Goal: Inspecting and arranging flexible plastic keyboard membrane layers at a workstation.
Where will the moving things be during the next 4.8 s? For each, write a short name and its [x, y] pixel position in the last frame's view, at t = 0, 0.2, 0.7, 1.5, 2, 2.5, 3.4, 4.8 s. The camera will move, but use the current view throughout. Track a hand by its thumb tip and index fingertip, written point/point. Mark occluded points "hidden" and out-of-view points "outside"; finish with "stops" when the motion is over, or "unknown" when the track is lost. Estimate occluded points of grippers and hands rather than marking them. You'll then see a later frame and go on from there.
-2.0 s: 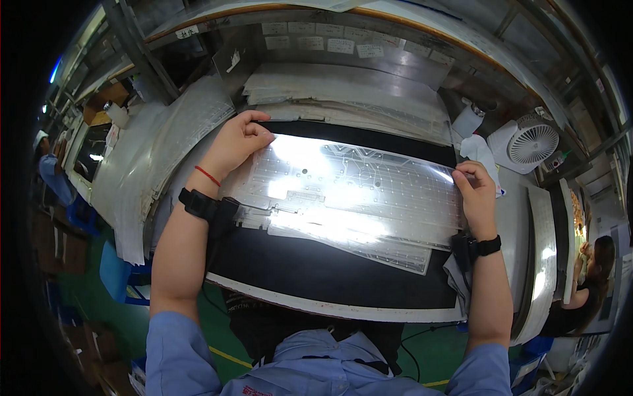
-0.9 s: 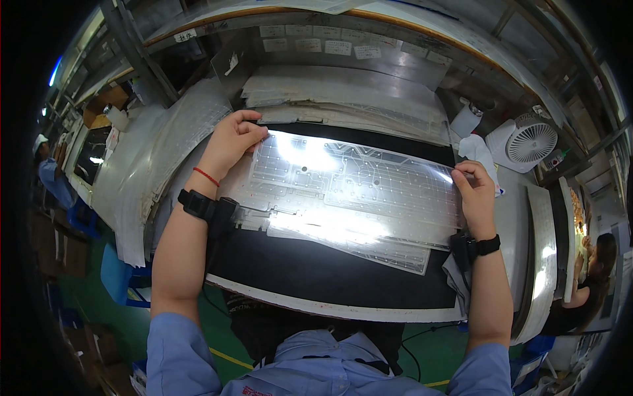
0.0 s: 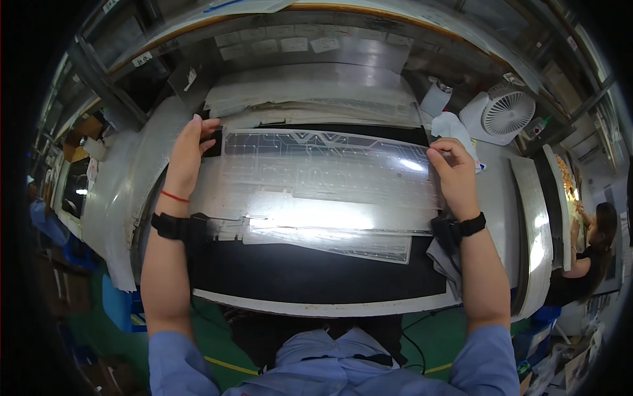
clear keyboard membrane sheet: [328, 176] [329, 154] [315, 99] [315, 99] hidden hidden hidden hidden
clear keyboard membrane sheet: hidden hidden [315, 192] [315, 192] [330, 156] [334, 153] [333, 149] [333, 146]
left hand: [201, 121]/[214, 131] [226, 132]/[237, 140] [199, 116]/[211, 111] [213, 130]/[219, 131] [224, 131]/[236, 134] [233, 144]/[235, 137] [233, 144]/[234, 137] [229, 136]/[235, 136]
right hand: [430, 153]/[433, 149] [431, 151]/[431, 149] [443, 143]/[439, 141] [412, 183]/[416, 163] [438, 149]/[436, 145] stops

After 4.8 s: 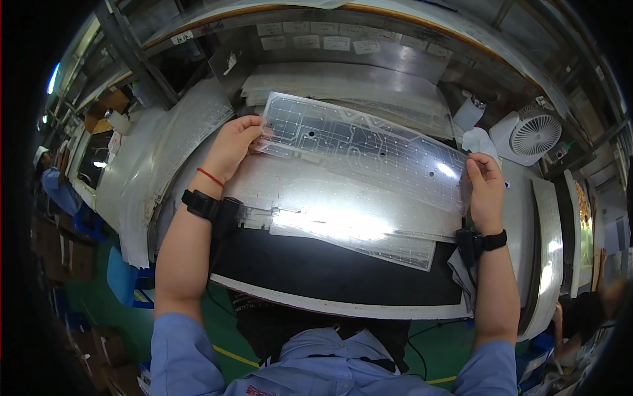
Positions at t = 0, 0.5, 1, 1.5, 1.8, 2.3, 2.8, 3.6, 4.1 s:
left hand: [264, 125]/[269, 126] [274, 138]/[270, 126] [273, 136]/[268, 123] [272, 135]/[270, 121] [271, 136]/[273, 127] [273, 145]/[272, 132] [273, 143]/[270, 133] [272, 139]/[271, 133] [279, 136]/[274, 125]

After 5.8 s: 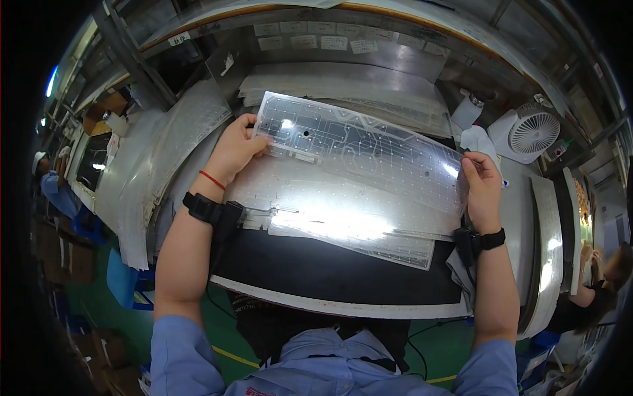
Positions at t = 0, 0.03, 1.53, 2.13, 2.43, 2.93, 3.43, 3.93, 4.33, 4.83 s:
left hand: [270, 136]/[268, 126] [267, 132]/[267, 126] [255, 117]/[268, 121] [255, 116]/[267, 120] [253, 116]/[266, 120] [253, 115]/[264, 125] [252, 114]/[259, 124] [259, 123]/[261, 129] [258, 123]/[260, 128] [267, 124]/[268, 127]

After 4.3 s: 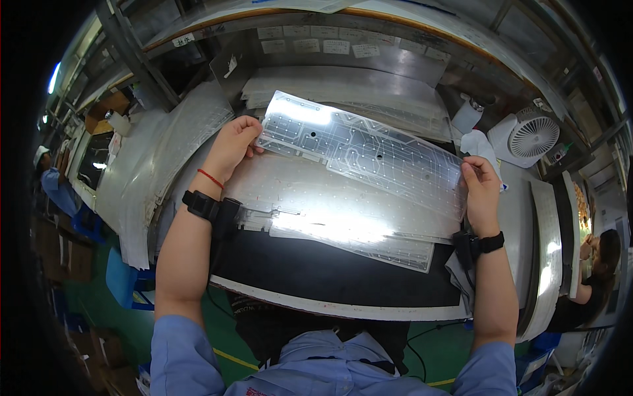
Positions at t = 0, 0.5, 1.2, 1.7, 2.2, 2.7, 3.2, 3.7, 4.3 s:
clear keyboard membrane sheet: [363, 149] [360, 148] [346, 102] [350, 98] [350, 98] [350, 98] hidden hidden hidden
clear keyboard membrane sheet: hidden hidden [341, 192] [341, 192] [344, 193] [351, 191] [355, 182] [364, 149] [364, 148]
left hand: [260, 125]/[262, 131] [269, 126]/[270, 129] [234, 109]/[246, 105] [247, 112]/[256, 111] [294, 113]/[291, 90] [272, 145]/[276, 140] [274, 132]/[275, 127] [281, 137]/[285, 126] [281, 135]/[281, 127]
right hand: [465, 165]/[463, 159] [464, 166]/[463, 160] [463, 163]/[460, 154] [437, 189]/[440, 174] [440, 181]/[443, 175] [448, 176]/[449, 171] [452, 172]/[452, 167] [460, 166]/[459, 163] [460, 166]/[460, 162]

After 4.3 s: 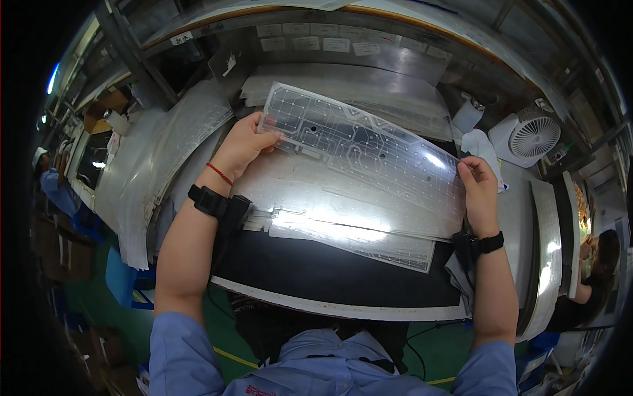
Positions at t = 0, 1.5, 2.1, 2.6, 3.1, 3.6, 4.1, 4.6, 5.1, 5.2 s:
clear keyboard membrane sheet: [364, 147] [364, 146] [363, 146] [364, 148] [364, 147] [363, 148] [355, 133] [353, 97] stops
left hand: [281, 134]/[280, 126] [281, 135]/[280, 124] [279, 132]/[278, 125] [285, 127]/[283, 128] [257, 113]/[273, 120] [279, 124]/[279, 124] [247, 108]/[259, 108] [232, 99]/[244, 95] [239, 103]/[248, 111] [244, 103]/[252, 109]
right hand: [461, 166]/[461, 161] [460, 165]/[461, 160] [460, 166]/[460, 160] [460, 166]/[460, 161] [460, 166]/[461, 160] [459, 166]/[460, 161] [465, 164]/[466, 150] [447, 179]/[450, 165] [442, 180]/[445, 166] [443, 182]/[444, 172]

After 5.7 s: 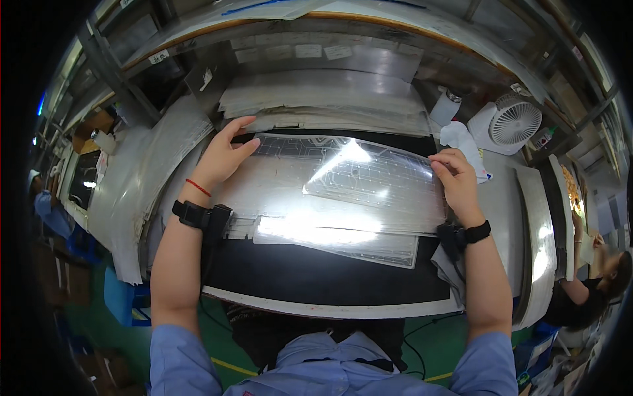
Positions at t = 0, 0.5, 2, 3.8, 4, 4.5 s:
clear keyboard membrane sheet: [338, 180] [349, 197] [354, 194] stops
left hand: [256, 142]/[254, 119] [275, 183]/[267, 172] [277, 185]/[269, 176] [279, 179]/[272, 169] [269, 160]/[274, 165] [282, 181]/[269, 172]

